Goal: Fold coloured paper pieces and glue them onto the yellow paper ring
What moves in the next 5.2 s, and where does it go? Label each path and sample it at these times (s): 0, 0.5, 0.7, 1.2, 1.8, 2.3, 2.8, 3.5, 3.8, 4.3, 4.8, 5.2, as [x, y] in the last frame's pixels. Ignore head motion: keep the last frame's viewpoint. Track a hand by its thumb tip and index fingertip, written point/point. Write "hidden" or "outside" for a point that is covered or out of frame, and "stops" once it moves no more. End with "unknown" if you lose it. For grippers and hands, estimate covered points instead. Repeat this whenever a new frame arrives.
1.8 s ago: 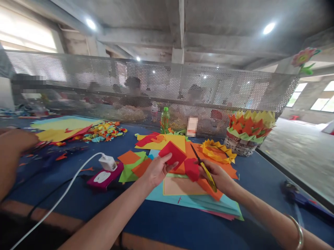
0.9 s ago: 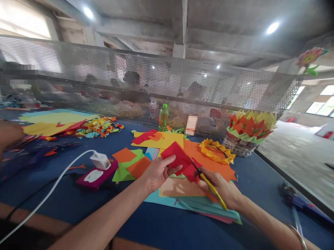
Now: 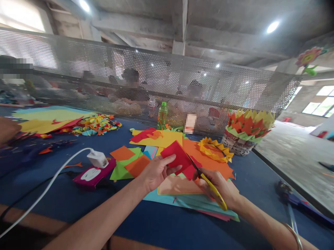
red paper square: [176, 157] [176, 156] [176, 156] [179, 160] [179, 161] [182, 163] [182, 164] [184, 168] [185, 168] [184, 168] [186, 171] [187, 173]
left hand: [176, 156]/[177, 154] [176, 156]/[177, 154] [176, 156]/[176, 155] [181, 159]/[180, 158] [180, 160]/[180, 159] [183, 162]/[185, 160] [183, 162]/[185, 160] [187, 167]/[189, 163] [187, 167]/[188, 164] [187, 167]/[189, 164] [189, 170]/[190, 168] [191, 171]/[191, 170]

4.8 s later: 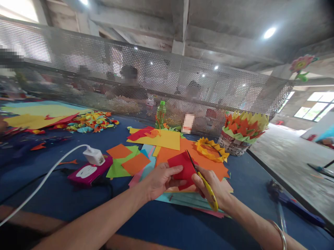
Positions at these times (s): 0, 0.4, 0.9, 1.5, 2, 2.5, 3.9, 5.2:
scissors with yellow and red handles: [201, 178] [202, 178] [201, 177] [202, 177] [208, 183] [217, 179] [214, 195] [214, 195]
red paper square: [183, 169] [184, 171] [183, 172] [182, 169] [170, 152] [169, 153] [167, 151] [165, 149]
left hand: [186, 168]/[187, 166] [188, 170]/[188, 169] [187, 170]/[188, 168] [185, 167]/[185, 167] [170, 151]/[170, 149] [170, 151]/[169, 149] [170, 148]/[168, 147] [168, 147]/[166, 148]
right hand: [190, 175]/[195, 182] [191, 174]/[197, 184] [191, 174]/[199, 185] [192, 171]/[203, 184] [199, 183]/[208, 187] [215, 177]/[220, 176] [180, 166]/[183, 163] [180, 170]/[181, 168]

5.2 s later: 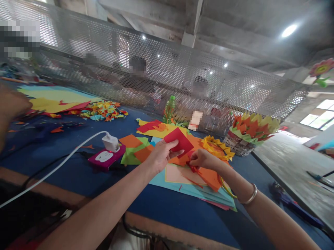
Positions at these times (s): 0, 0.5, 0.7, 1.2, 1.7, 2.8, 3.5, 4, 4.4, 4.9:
red paper square: [178, 142] [177, 142] [178, 142] [178, 142] [178, 143] [188, 159] [183, 149] [176, 144] stops
stack of red paper squares: [192, 162] [192, 162] [192, 162] [192, 162] [192, 162] hidden [197, 165] [195, 159] [199, 154] [204, 151]
bunch of thin orange paper scraps: [191, 180] [191, 180] [191, 180] [195, 179] [188, 178] hidden [162, 127] stops
left hand: [181, 141]/[179, 141] [178, 138]/[178, 139] [180, 140]/[179, 139] [176, 136]/[178, 138] [179, 140]/[178, 140] [193, 153]/[194, 157] [184, 145]/[185, 146] [176, 140]/[176, 141] [176, 140]/[176, 142] [180, 143]/[179, 142]
right hand: [187, 164]/[188, 162] [192, 166]/[193, 166] [193, 172]/[197, 171] [195, 170]/[199, 170] [198, 185]/[197, 186] unknown

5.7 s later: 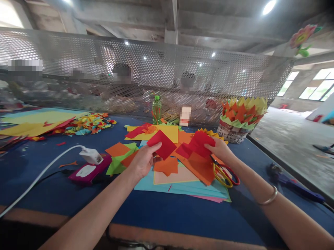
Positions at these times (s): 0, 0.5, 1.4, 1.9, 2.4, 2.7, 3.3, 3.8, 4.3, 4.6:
red paper square: [162, 144] [160, 143] [159, 143] [159, 143] [155, 140] [154, 140] [154, 141] [158, 142] [165, 148] [190, 146]
stack of red paper squares: [198, 144] [187, 148] [191, 144] [195, 149] [193, 155] [192, 159] stops
stack of orange paper pieces: [166, 165] [166, 165] [166, 165] [166, 165] [163, 165] [163, 167] hidden hidden hidden [165, 149]
left hand: [162, 142]/[164, 144] [163, 140]/[163, 142] [163, 141]/[164, 141] [159, 139]/[162, 141] [156, 137]/[159, 139] [156, 136]/[158, 138] [155, 136]/[159, 138] [158, 139]/[160, 140] [167, 144]/[170, 146] [177, 156]/[178, 153]
right hand: [201, 144]/[202, 141] [185, 144]/[184, 141] [192, 145]/[193, 141] [194, 148]/[194, 143] [169, 161]/[171, 155] [165, 165]/[167, 162] unknown

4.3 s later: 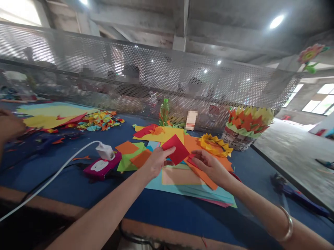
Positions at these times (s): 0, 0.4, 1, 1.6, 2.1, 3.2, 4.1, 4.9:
red paper square: [175, 149] [198, 149] [201, 147] [200, 185] [200, 185] [194, 183] hidden [195, 190]
orange paper square: hidden hidden [197, 159] [196, 159] [190, 143] hidden hidden hidden
left hand: [177, 146]/[178, 148] [187, 158]/[186, 156] [183, 158]/[182, 155] [182, 158]/[182, 154] [172, 145]/[174, 142] [192, 176]/[192, 167] unknown
right hand: [192, 159]/[190, 155] [201, 152]/[202, 153] [204, 152]/[205, 150] [196, 163]/[196, 158] [192, 149]/[194, 146] [202, 182]/[203, 183] unknown

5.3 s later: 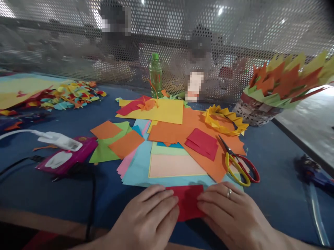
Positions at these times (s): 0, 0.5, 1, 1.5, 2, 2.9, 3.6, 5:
red paper square: [187, 202] [185, 211] [185, 207] stops
left hand: [169, 215]/[183, 209] [170, 219]/[176, 219] [171, 201]/[167, 210] [170, 197]/[166, 208] [170, 195]/[165, 205] [173, 231]/[188, 217] [186, 239]/[190, 216] [178, 241]/[178, 218]
right hand: [204, 208]/[197, 209] [199, 218]/[201, 222] [198, 202]/[213, 215] [198, 197]/[212, 210] [198, 198]/[211, 210] [198, 197]/[212, 211] [194, 206]/[210, 205] [196, 209]/[208, 203]

